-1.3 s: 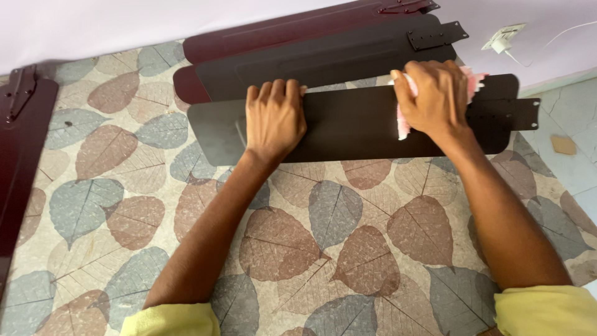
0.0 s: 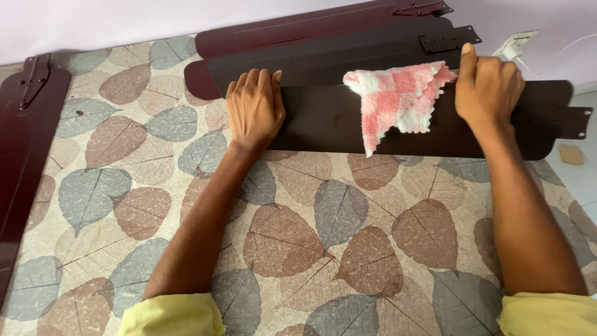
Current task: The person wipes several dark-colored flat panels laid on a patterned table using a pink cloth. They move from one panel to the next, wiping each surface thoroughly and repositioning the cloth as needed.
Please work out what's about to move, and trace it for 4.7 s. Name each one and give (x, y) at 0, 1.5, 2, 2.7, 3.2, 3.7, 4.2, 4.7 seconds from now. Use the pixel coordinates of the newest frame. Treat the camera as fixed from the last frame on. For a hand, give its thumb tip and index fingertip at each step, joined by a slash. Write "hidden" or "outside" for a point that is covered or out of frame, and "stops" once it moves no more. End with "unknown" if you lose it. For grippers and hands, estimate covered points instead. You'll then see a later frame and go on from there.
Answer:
dark brown fan blade: (406, 121) (371, 124) (376, 125) (369, 131) (399, 118) (408, 116) (408, 125) (403, 127)
pink and white cloth: (396, 100) (339, 103) (229, 118) (225, 113) (237, 99) (260, 116) (261, 106) (272, 123)
left hand: (275, 74)/(268, 95) (390, 89)/(369, 98) (264, 92)/(254, 112) (256, 90)/(248, 109) (197, 62)/(228, 78) (241, 90)/(262, 97) (260, 85)/(245, 80) (266, 127)/(278, 107)
right hand: (471, 53)/(467, 82) (425, 62)/(426, 96) (431, 67)/(432, 97) (289, 88)/(305, 112) (338, 57)/(354, 92) (348, 54)/(358, 89) (333, 68)/(345, 102) (324, 86)/(340, 114)

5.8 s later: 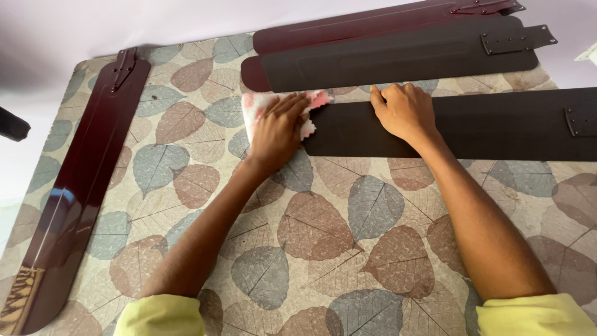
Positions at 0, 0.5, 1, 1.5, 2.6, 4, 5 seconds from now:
dark brown fan blade: (452, 127) (449, 127) (438, 124) (391, 91) (392, 126) (384, 130) (388, 127)
pink and white cloth: (282, 115) (307, 142) (293, 132) (255, 112) (244, 122) (243, 125) (322, 114)
left hand: (301, 114)/(309, 95) (331, 156)/(342, 125) (310, 132)/(319, 121) (260, 105)/(262, 93) (279, 95)/(272, 116) (283, 97)/(274, 118) (281, 96)/(272, 113)
right hand: (372, 89)/(388, 112) (371, 91)/(390, 115) (354, 107)/(359, 101) (357, 92)/(379, 71) (349, 88)/(369, 108) (353, 87)/(371, 111) (351, 97)/(366, 106)

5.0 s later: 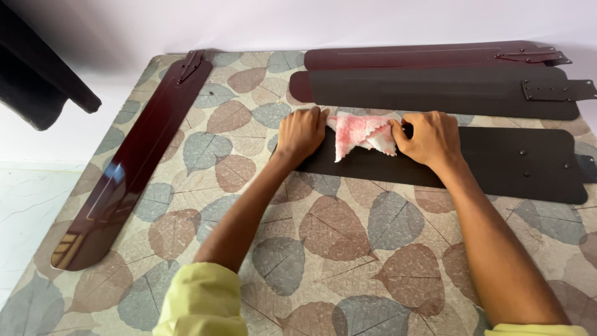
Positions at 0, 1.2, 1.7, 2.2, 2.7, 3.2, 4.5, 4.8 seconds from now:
dark brown fan blade: (424, 156) (411, 157) (417, 157) (417, 158) (421, 159) (415, 171) (377, 158) (379, 160)
pink and white cloth: (362, 133) (450, 144) (427, 143) (450, 146) (503, 148) (501, 155) (560, 94) (515, 127)
left hand: (326, 111)/(315, 126) (322, 113)/(314, 130) (321, 113)/(312, 131) (322, 115)/(314, 134) (326, 116)/(316, 132) (430, 136)/(425, 129) (406, 127)/(397, 130) (405, 128)/(396, 132)
right hand: (393, 122)/(406, 132) (410, 113)/(418, 126) (388, 119)/(397, 132) (408, 117)/(413, 127) (459, 130)/(464, 127) (450, 137)/(456, 133) (580, 91)/(556, 78) (539, 115)/(527, 97)

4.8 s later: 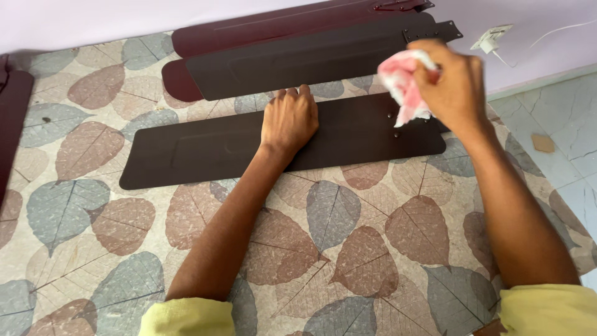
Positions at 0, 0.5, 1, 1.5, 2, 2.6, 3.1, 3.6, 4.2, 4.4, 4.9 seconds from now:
pink and white cloth: (409, 82) (437, 36) (407, 129) (437, 140) (419, 143) (421, 156) (415, 140) (405, 133) (372, 138) (388, 160) (369, 134)
right hand: (426, 66)/(414, 49) outside/(498, 10) (401, 98)/(398, 81) (406, 121)/(407, 98) (387, 133)/(387, 104) (388, 146)/(383, 113) (377, 125)/(373, 91) (369, 120)/(369, 84) (338, 130)/(335, 95) (352, 151)/(345, 114) (334, 117)/(338, 96)

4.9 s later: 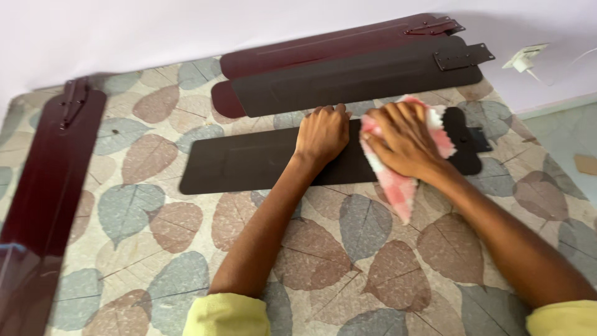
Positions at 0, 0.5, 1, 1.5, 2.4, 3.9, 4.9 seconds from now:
dark brown fan blade: (334, 152) (372, 142) (369, 142) (372, 141) (373, 143) (403, 136) (400, 135)
pink and white cloth: (403, 151) (422, 172) (406, 178) (407, 178) (403, 165) (377, 166) (376, 162)
left hand: (346, 112)/(337, 116) (338, 109)/(329, 118) (337, 110)/(327, 116) (337, 110)/(328, 116) (338, 109)/(329, 114) (337, 110)/(320, 112) (334, 110)/(319, 112)
right hand: (367, 135)/(372, 115) (393, 171)/(382, 142) (371, 177)/(357, 147) (369, 178)/(355, 148) (368, 161)/(360, 131) (344, 162)/(337, 132) (344, 159)/(333, 134)

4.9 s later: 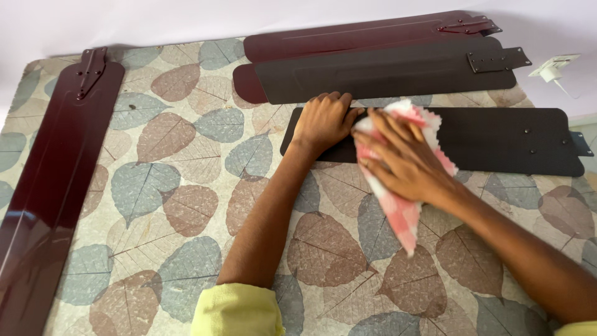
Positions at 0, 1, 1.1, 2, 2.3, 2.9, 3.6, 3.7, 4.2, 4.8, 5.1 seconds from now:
dark brown fan blade: (429, 139) (430, 138) (430, 136) (426, 138) (432, 141) (424, 150) stops
pink and white cloth: (401, 165) (414, 156) (421, 166) (402, 164) (390, 149) (348, 175) (335, 163) (333, 174) (338, 164) (333, 176) (339, 170)
left hand: (360, 108)/(343, 109) (359, 108)/(341, 109) (360, 107)/(342, 109) (349, 95)/(341, 106) (342, 75)/(339, 101) (274, 55)/(317, 74) (271, 57)/(317, 74) (271, 54)/(318, 73) (272, 57)/(318, 75) stops
right hand: (367, 160)/(357, 133) (379, 146)/(376, 117) (384, 156)/(380, 125) (364, 159)/(361, 125) (351, 148)/(348, 109) (312, 180)/(298, 145) (294, 173)/(284, 130) (292, 186)/(281, 141) (298, 175)/(286, 134) (296, 188)/(281, 149) (300, 183)/(288, 146)

